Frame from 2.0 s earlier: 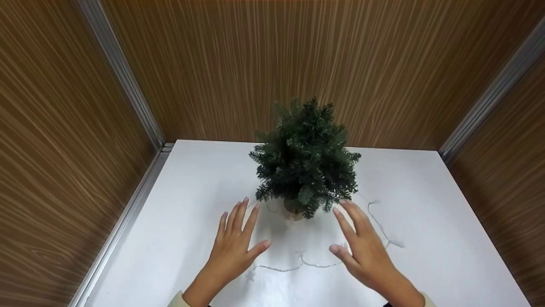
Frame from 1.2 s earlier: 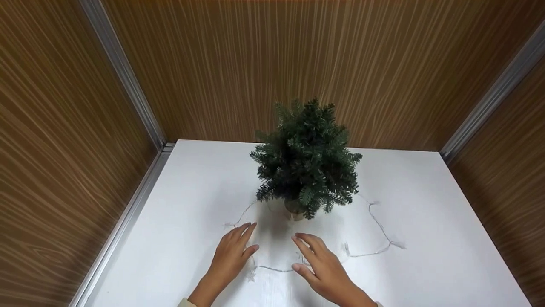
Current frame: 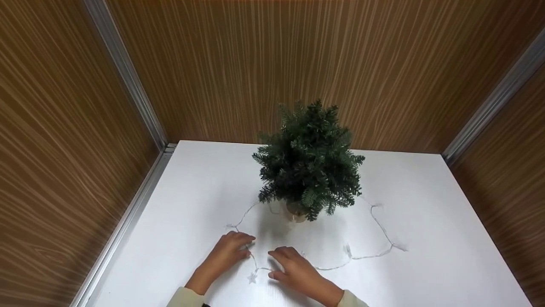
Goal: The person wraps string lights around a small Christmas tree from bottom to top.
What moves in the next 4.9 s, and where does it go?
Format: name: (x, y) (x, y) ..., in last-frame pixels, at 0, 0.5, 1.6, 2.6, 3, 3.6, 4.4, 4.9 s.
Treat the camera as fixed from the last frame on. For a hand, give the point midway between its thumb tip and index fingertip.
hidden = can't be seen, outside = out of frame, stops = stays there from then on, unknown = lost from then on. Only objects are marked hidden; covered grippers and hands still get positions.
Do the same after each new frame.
star string lights: (325, 269) (324, 269) (325, 268) (286, 250) (300, 242) (320, 231) (337, 223) (337, 224)
left hand: (257, 244) (257, 247) (261, 253) (272, 251) (272, 249) (269, 245) (261, 232) (256, 213)
right hand: (274, 260) (276, 268) (278, 262) (296, 250) (312, 241) (338, 229) (365, 222) (366, 229)

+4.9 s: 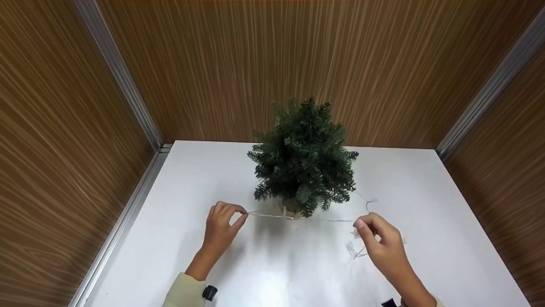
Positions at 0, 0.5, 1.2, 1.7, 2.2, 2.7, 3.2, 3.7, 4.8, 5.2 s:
star string lights: (332, 220) (330, 218) (337, 208) (342, 203) (345, 195) (347, 189) (346, 193) (348, 193) (372, 202) (372, 204)
left hand: (252, 211) (253, 194) (260, 182) (264, 182) (266, 183) (267, 183) (270, 189) (346, 220) (375, 198) (372, 200)
right hand: (361, 224) (356, 227) (367, 216) (376, 208) (378, 198) (378, 189) (373, 196) (375, 195) (379, 201) (391, 213)

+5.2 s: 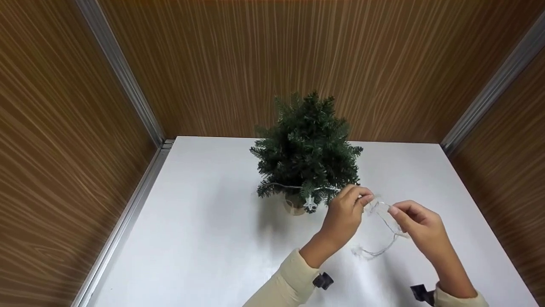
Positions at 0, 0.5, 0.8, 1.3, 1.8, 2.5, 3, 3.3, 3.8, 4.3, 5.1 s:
star string lights: (376, 200) (376, 198) (377, 198) (377, 198) (376, 196) (377, 191) (377, 192) (376, 191) (379, 210) (392, 215) (400, 231)
left hand: (376, 195) (374, 193) (374, 194) (374, 194) (371, 191) (372, 187) (371, 187) (370, 185) (378, 187) (392, 200) (424, 198)
right hand: (395, 209) (415, 220) (428, 219) (418, 220) (427, 219) (448, 215) (481, 216) (491, 215) (488, 208) (461, 204) (427, 202)

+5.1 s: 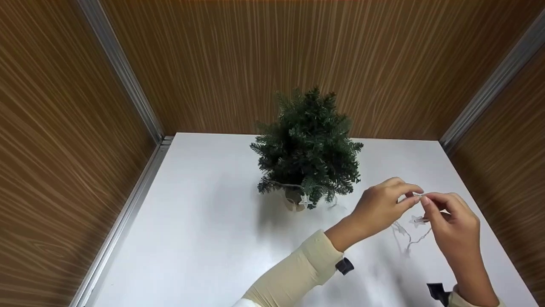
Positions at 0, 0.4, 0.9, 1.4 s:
star string lights: (400, 226) (397, 230) (422, 183) (430, 166)
left hand: (424, 194) (426, 188) (431, 161) (443, 138)
right hand: (427, 198) (431, 199) (429, 207) (421, 213)

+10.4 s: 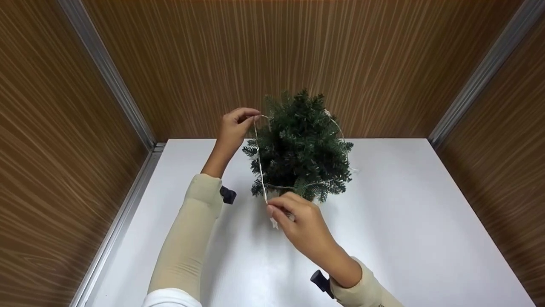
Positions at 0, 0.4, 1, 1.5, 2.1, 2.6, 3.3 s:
left hand: (264, 114) (264, 121) (251, 149) (264, 190) (277, 200) (275, 199) (286, 192)
right hand: (271, 205) (272, 213) (276, 214) (278, 213) (283, 216) (301, 217) (344, 198)

